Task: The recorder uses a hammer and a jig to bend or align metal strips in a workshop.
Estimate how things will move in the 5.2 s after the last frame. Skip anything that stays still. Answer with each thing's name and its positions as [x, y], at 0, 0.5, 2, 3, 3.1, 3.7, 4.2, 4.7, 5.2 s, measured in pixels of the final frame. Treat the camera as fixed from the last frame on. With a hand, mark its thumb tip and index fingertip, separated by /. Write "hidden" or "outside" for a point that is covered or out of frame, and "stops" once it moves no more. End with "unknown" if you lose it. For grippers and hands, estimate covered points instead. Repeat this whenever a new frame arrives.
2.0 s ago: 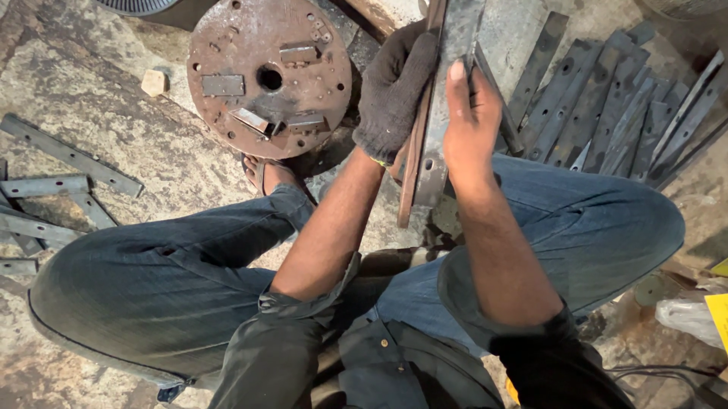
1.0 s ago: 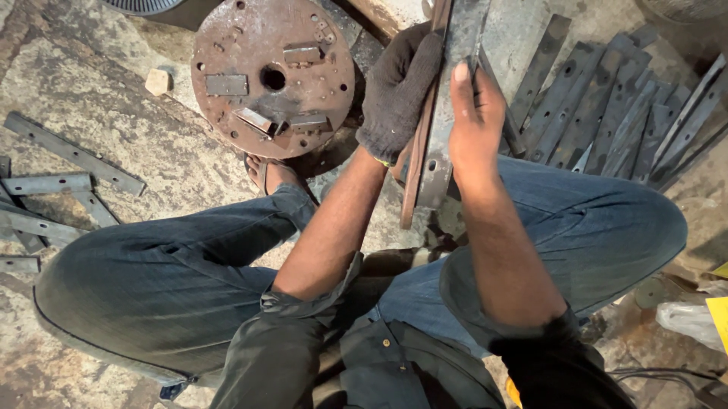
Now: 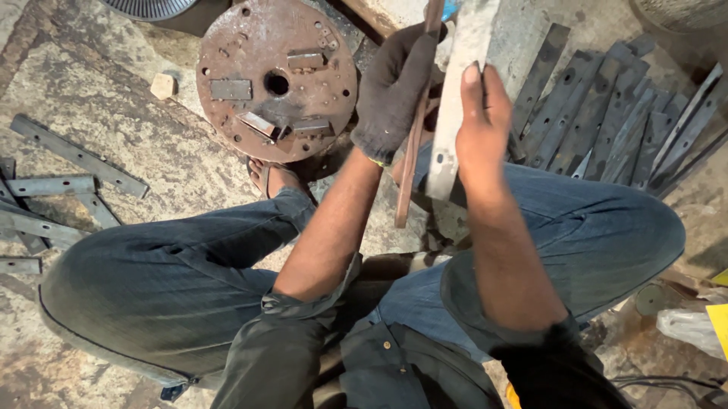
gray metal strip with holes: [461, 80] [459, 81] [446, 92] [447, 95] [447, 94] [466, 86] [444, 91] [451, 95] [454, 95]
rusty straight metal bar: [420, 102] [410, 102] [423, 106] [423, 111] [423, 111] [404, 106] [412, 107] [428, 111] [430, 111]
left hand: [425, 48]/[434, 30] [410, 47]/[418, 26] [425, 55]/[430, 37] [426, 55]/[432, 40] [426, 54]/[432, 39] [402, 43]/[412, 32] [414, 52]/[421, 34] [430, 57]/[437, 41] [437, 59]/[441, 46]
right hand: [470, 69]/[453, 68] [455, 79]/[450, 75] [448, 82]/[451, 80] [450, 81]/[449, 83] [446, 83]/[448, 80] [482, 75]/[462, 55] [444, 87]/[443, 85] [454, 80]/[455, 82] [459, 79]/[459, 82]

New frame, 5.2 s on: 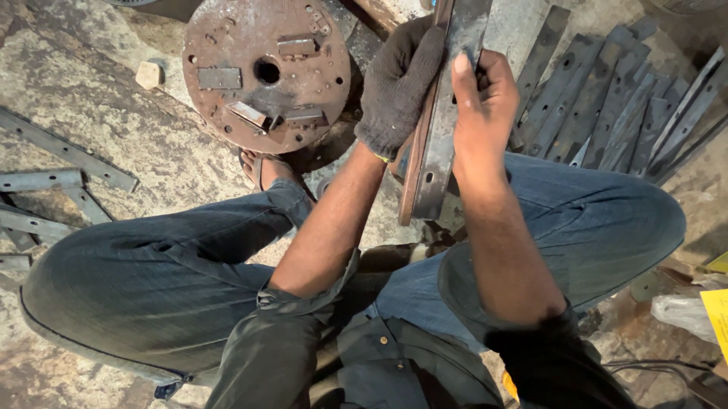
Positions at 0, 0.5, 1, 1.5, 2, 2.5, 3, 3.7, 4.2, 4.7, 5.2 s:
gray metal strip with holes: [453, 80] [453, 81] [450, 81] [429, 93] [366, 93] [303, 86] [299, 87] [312, 76] [317, 88] [302, 78] [311, 92]
rusty straight metal bar: [428, 97] [429, 98] [424, 98] [369, 115] [349, 180] [311, 148] stops
blue-headed hammer: [513, 134] [513, 134] [513, 134] [513, 134] [513, 134] [513, 134] [441, 41] [301, 62] [287, 108] [293, 106] [286, 65]
left hand: [436, 41]/[440, 27] [434, 41]/[439, 24] [427, 42]/[433, 28] [391, 110]/[383, 111] [359, 135]/[368, 146] [328, 143]/[323, 151] [319, 140]/[315, 144] [325, 126]/[325, 128] [330, 128]/[331, 131] [322, 133]/[324, 141] [331, 148]/[331, 153]
right hand: [459, 63]/[458, 66] [459, 63]/[457, 65] [455, 65]/[455, 68] [427, 97]/[435, 83] [357, 102]/[365, 85] [377, 78]/[389, 53] [464, 85]/[486, 71] [369, 125]/[380, 132] [346, 147]/[366, 150] [347, 147]/[361, 141] [346, 138]/[360, 142]

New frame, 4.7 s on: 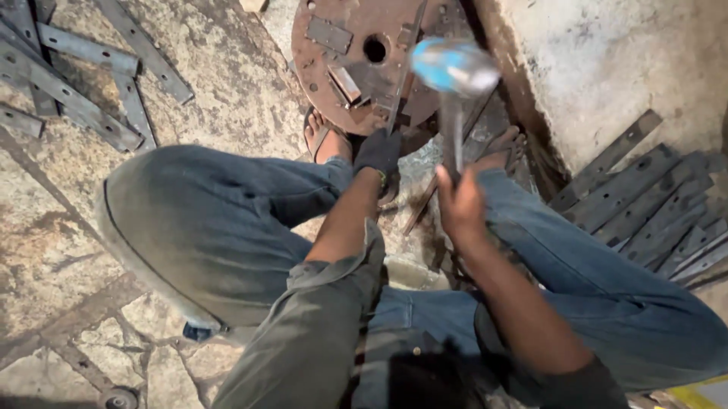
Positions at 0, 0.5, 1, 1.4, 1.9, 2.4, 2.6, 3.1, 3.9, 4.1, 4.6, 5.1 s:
gray metal strip with holes: [406, 66] [405, 83] [396, 70] [403, 75] [403, 79] [399, 84] [404, 77] [412, 96] [406, 88] [408, 78] [404, 90] [407, 90]
blue-headed hammer: [453, 114] [503, 80] [442, 92] [546, 104] [489, 91] [448, 95] [491, 76] [445, 95] [429, 108] [480, 93] [438, 110] [445, 94]
left hand: [396, 128]/[390, 135] [396, 146]/[390, 150] [395, 129]/[391, 133] [396, 127]/[395, 128] [398, 128]/[390, 134] [392, 137]/[386, 145] [392, 138]/[386, 143] [395, 142]/[390, 145] [400, 135]/[393, 139] [402, 126]/[399, 131] [399, 130]/[395, 136] [400, 139]/[394, 142]
right hand: [440, 164]/[451, 162] [464, 163]/[466, 170] [439, 166]/[447, 175] [475, 162]/[494, 149] [465, 161]/[471, 160] [442, 150]/[448, 160] [466, 150]/[479, 147] [436, 156]/[451, 160] [428, 172]/[442, 175] [444, 172]/[454, 176] [435, 176]/[448, 179] [444, 146]/[459, 150]

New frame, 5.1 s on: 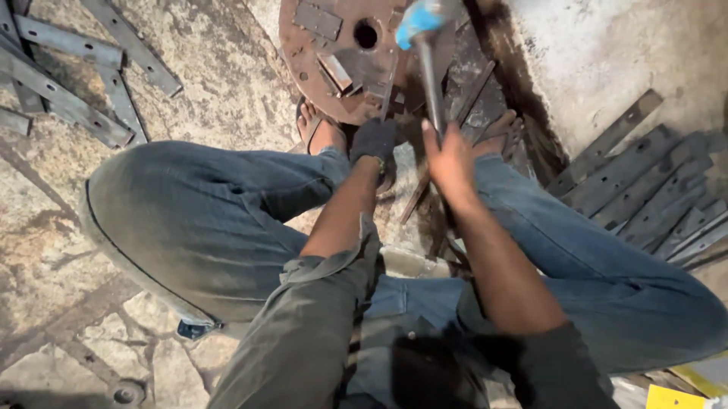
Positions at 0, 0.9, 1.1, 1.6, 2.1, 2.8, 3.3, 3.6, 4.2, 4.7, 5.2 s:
gray metal strip with holes: [394, 70] [438, 68] [486, 84] [572, 98] [591, 95] [600, 112] [596, 113] [597, 115] [594, 114] [595, 114] [608, 94]
rusty straight metal bar: [460, 120] [460, 120] [460, 120] [465, 139] [464, 129] [542, 120] [564, 128] [561, 129] [559, 128] [557, 129] [562, 116]
blue-headed hammer: [429, 70] [591, 89] [591, 110] stops
left hand: [389, 121]/[383, 125] [432, 126]/[410, 134] [470, 139]/[441, 139] [470, 148]/[453, 143] [451, 153]/[440, 146] [578, 76]/[591, 47] [602, 73]/[614, 53] [599, 74]/[611, 53] [599, 77]/[604, 52] [597, 73]/[600, 51] [602, 63]/[607, 47]
right hand: [432, 125]/[447, 128] [585, 135]/[608, 131] [511, 99]/[533, 101] [577, 91]/[577, 102] [590, 98]/[581, 113] [607, 111]/[594, 127] [603, 110]/[587, 128] [604, 111]/[589, 122] [602, 111]/[585, 116] [596, 111]/[585, 114] [613, 110]/[608, 94]

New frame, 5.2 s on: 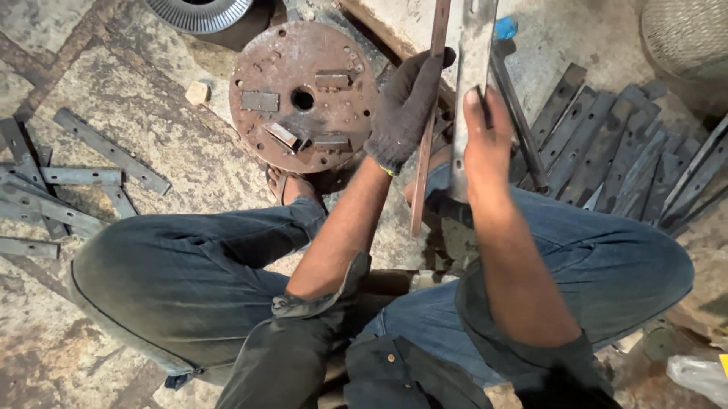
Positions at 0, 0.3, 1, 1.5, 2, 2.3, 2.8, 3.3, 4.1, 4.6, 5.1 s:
gray metal strip with holes: [472, 84] [467, 95] [455, 109] [455, 112] [454, 116] [450, 116] [427, 119] [336, 116] [322, 114] [326, 110] [320, 110]
rusty straight metal bar: [429, 114] [429, 114] [434, 122] [434, 126] [433, 131] [413, 113] [393, 125] [360, 165] stops
blue-headed hammer: [512, 100] [512, 100] [512, 100] [512, 100] [512, 100] [512, 100] [512, 100] [512, 100] [437, 69] [349, 96] [377, 96]
left hand: [433, 65]/[443, 51] [432, 67]/[441, 50] [438, 72]/[446, 60] [439, 79]/[444, 65] [434, 81]/[440, 67] [420, 114]/[410, 109] [412, 154]/[412, 151] [347, 148]/[343, 151] [328, 149]/[323, 158] [330, 145]/[326, 152] [328, 144]/[325, 151]
right hand: [476, 95]/[479, 84] [478, 100]/[459, 104] [451, 104]/[458, 103] [454, 105]/[459, 103] [450, 109]/[455, 107] [446, 118]/[451, 115] [425, 130]/[430, 125] [451, 98]/[463, 81] [449, 101]/[458, 100] [361, 141]/[381, 135] [364, 147]/[383, 122]

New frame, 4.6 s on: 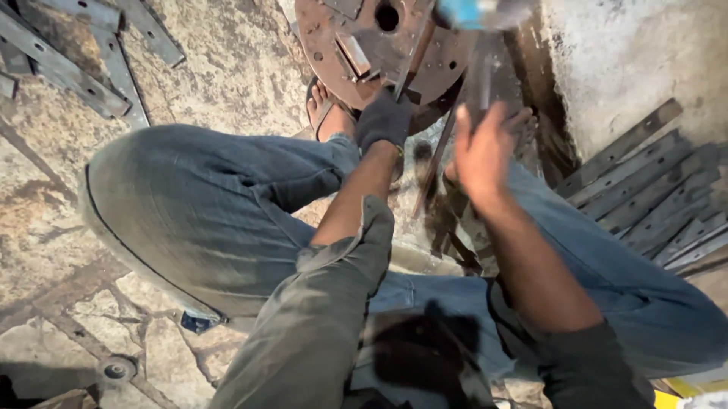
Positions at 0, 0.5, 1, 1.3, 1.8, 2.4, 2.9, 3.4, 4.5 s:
gray metal strip with holes: [416, 48] [409, 45] [408, 64] [411, 57] [414, 62] [410, 77] [414, 68] [414, 72] [626, 124]
blue-headed hammer: [482, 57] [553, 89] [467, 89] [511, 73] [571, 51] [500, 73] [459, 86] [588, 128] [644, 163]
left hand: [403, 94]/[391, 98] [401, 92]/[390, 97] [403, 116]/[386, 117] [397, 118]/[382, 123] [396, 129]/[384, 133] [395, 132]/[383, 137] [397, 125]/[384, 131] [399, 131]/[385, 134] [562, 189]/[530, 156]
right hand: [460, 115]/[481, 117] [483, 137]/[516, 114] [446, 158]/[471, 148] [467, 124]/[500, 119] [503, 132]/[516, 123] [468, 136]/[482, 142] [446, 140]/[461, 139] [569, 126]/[564, 135] [582, 124]/[596, 120]

